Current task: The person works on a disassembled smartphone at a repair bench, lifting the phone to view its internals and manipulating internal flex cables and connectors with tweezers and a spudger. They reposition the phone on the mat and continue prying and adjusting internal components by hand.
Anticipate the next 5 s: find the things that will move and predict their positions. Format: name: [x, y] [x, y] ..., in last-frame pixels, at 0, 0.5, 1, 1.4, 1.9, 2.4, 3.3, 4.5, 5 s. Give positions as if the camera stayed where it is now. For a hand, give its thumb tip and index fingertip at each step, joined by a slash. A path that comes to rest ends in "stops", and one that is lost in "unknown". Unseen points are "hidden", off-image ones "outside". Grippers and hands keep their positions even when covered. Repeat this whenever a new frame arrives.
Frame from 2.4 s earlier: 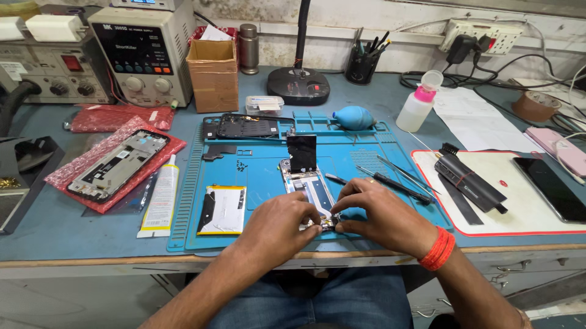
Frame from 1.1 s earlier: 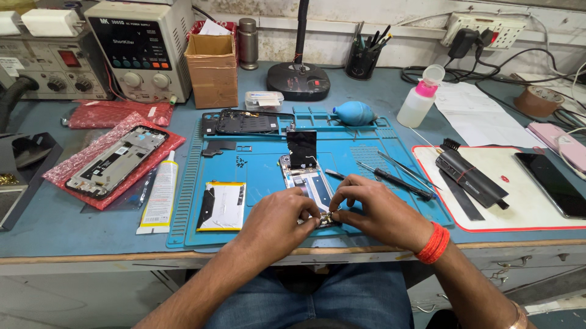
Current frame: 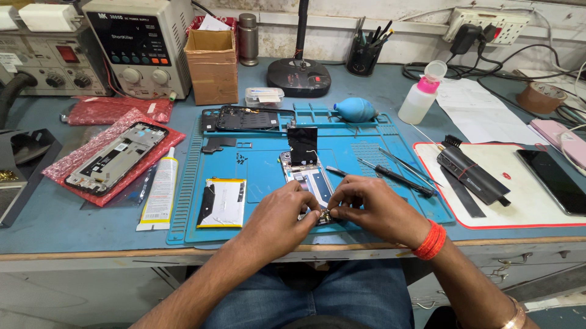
opened smartphone with black flap: [308, 182] [308, 182] [309, 183] [309, 183] [309, 184] [309, 184] [310, 189] [314, 174] [320, 127]
small circuit board with white antenna cable: [324, 215] [325, 216] [327, 217] [327, 218] [327, 217] [328, 217] [329, 217] [338, 202] [336, 185]
left hand: [316, 215]/[313, 214] [317, 221]/[316, 217] [317, 228]/[316, 221] [315, 228]/[318, 222] [313, 228]/[316, 225] [318, 225]/[315, 221] [312, 197]/[292, 163] [301, 182]/[277, 158] [320, 187]/[321, 164]
right hand: [332, 213]/[330, 209] [331, 218]/[330, 213] [334, 228]/[330, 215] [335, 226]/[330, 216] [340, 233]/[332, 217] [340, 226]/[347, 183] [320, 191]/[326, 169] [345, 180]/[346, 160] [359, 160]/[366, 144]

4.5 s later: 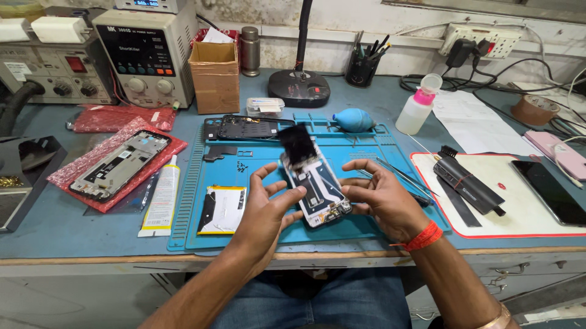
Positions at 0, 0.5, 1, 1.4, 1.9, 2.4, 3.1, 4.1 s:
opened smartphone with black flap: [313, 182] [319, 137] [320, 132] [324, 150] [311, 150] [312, 152] [319, 155] [309, 183]
metal tweezers: [406, 176] [406, 176] [406, 176] [406, 176] [406, 176] [400, 171] [409, 132] [390, 172]
small circuit board with white antenna cable: [337, 210] [334, 193] [334, 191] [340, 205] [329, 198] [331, 198] [335, 204] [326, 216]
left hand: [300, 189]/[277, 166] [318, 195]/[320, 172] [322, 198]/[319, 169] [326, 210]/[322, 179] [318, 202]/[315, 179] [316, 202]/[312, 178] [322, 208]/[319, 184] [313, 213]/[295, 189]
right hand: [344, 188]/[344, 169] [357, 169]/[364, 153] [362, 167]/[356, 156] [359, 166]/[360, 146] [385, 162]/[387, 154] [403, 179]/[409, 178] [399, 133]/[408, 124] [381, 178]/[385, 173]

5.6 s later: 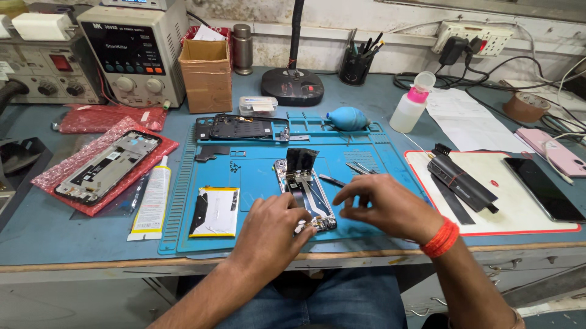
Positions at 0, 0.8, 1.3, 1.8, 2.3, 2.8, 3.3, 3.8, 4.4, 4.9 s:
small circuit board with white antenna cable: [322, 223] [319, 220] [280, 190] stops
left hand: [312, 232]/[304, 224] [310, 223]/[306, 221] [262, 194]/[260, 189] [259, 193]/[256, 188] [262, 193]/[259, 189] stops
right hand: [341, 216]/[335, 205] [345, 200]/[341, 191] [373, 186]/[374, 177] [374, 188]/[372, 180] [369, 179]/[366, 175] [374, 162]/[370, 167] [347, 181]/[342, 181] [322, 206]/[323, 200] [318, 202]/[315, 196] [317, 194]/[314, 186]

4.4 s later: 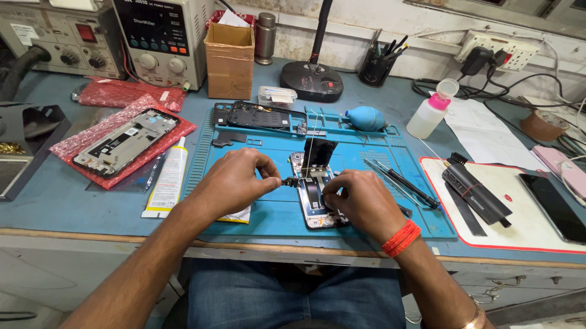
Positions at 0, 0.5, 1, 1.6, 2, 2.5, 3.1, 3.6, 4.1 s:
right hand: [328, 199]/[325, 193] [327, 190]/[324, 183] [327, 191]/[328, 186] [326, 190]/[329, 189] [327, 190]/[328, 186] [335, 206]/[338, 202] [336, 210]/[337, 205] [335, 210]/[336, 206] [363, 187]/[355, 194]

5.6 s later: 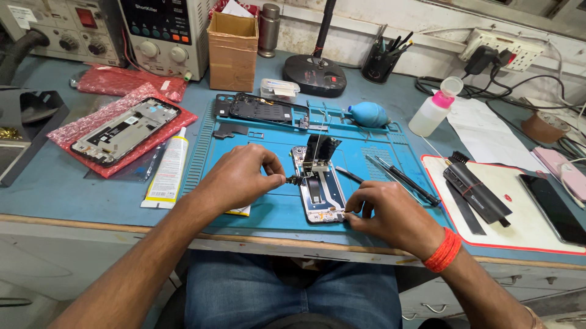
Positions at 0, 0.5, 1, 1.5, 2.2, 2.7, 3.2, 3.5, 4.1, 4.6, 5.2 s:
small circuit board with white antenna cable: [295, 180] [295, 180] [295, 179] [294, 179] [294, 180] [295, 182] [295, 181] [295, 181] [296, 182] [331, 207] [340, 207]
left hand: [282, 181]/[277, 178] [282, 180]/[277, 179] [282, 179]/[276, 177] [281, 180]/[276, 177] [281, 181]/[276, 177] [283, 182]/[279, 179] [282, 182]/[278, 179] [282, 182]/[277, 180] [282, 182]/[278, 179] [318, 207]/[318, 204] [327, 209]/[324, 205]
right hand: [352, 221]/[347, 208] [352, 218]/[347, 210] [357, 209]/[352, 202] [363, 228]/[346, 214] [366, 226]/[347, 214] [365, 222]/[346, 212] [372, 227]/[348, 215] [370, 226]/[344, 213] [373, 228]/[348, 211] [371, 208]/[365, 197] [346, 223]/[343, 189]

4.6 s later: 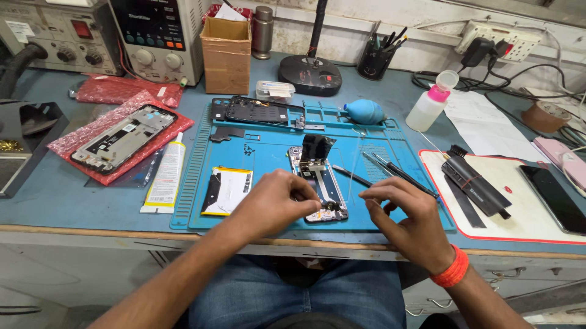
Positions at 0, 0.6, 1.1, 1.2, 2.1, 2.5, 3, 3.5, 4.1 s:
small circuit board with white antenna cable: [330, 206] [338, 205] [346, 203] [347, 200] [344, 199] [342, 199] [342, 199] [340, 202] [338, 205]
left hand: [317, 206]/[317, 203] [326, 207]/[323, 203] [332, 203]/[332, 201] [332, 202]/[335, 195] [329, 201]/[339, 191] [327, 201]/[337, 191] [328, 202]/[338, 190] [324, 205]/[336, 193] [330, 207]/[336, 200]
right hand: [369, 205]/[363, 194] [345, 221]/[341, 187] [364, 189]/[352, 185] [366, 187]/[353, 186] [368, 185]/[357, 190] [366, 186]/[357, 193] [363, 192]/[356, 192] [356, 199]/[355, 188] [354, 200]/[348, 192]

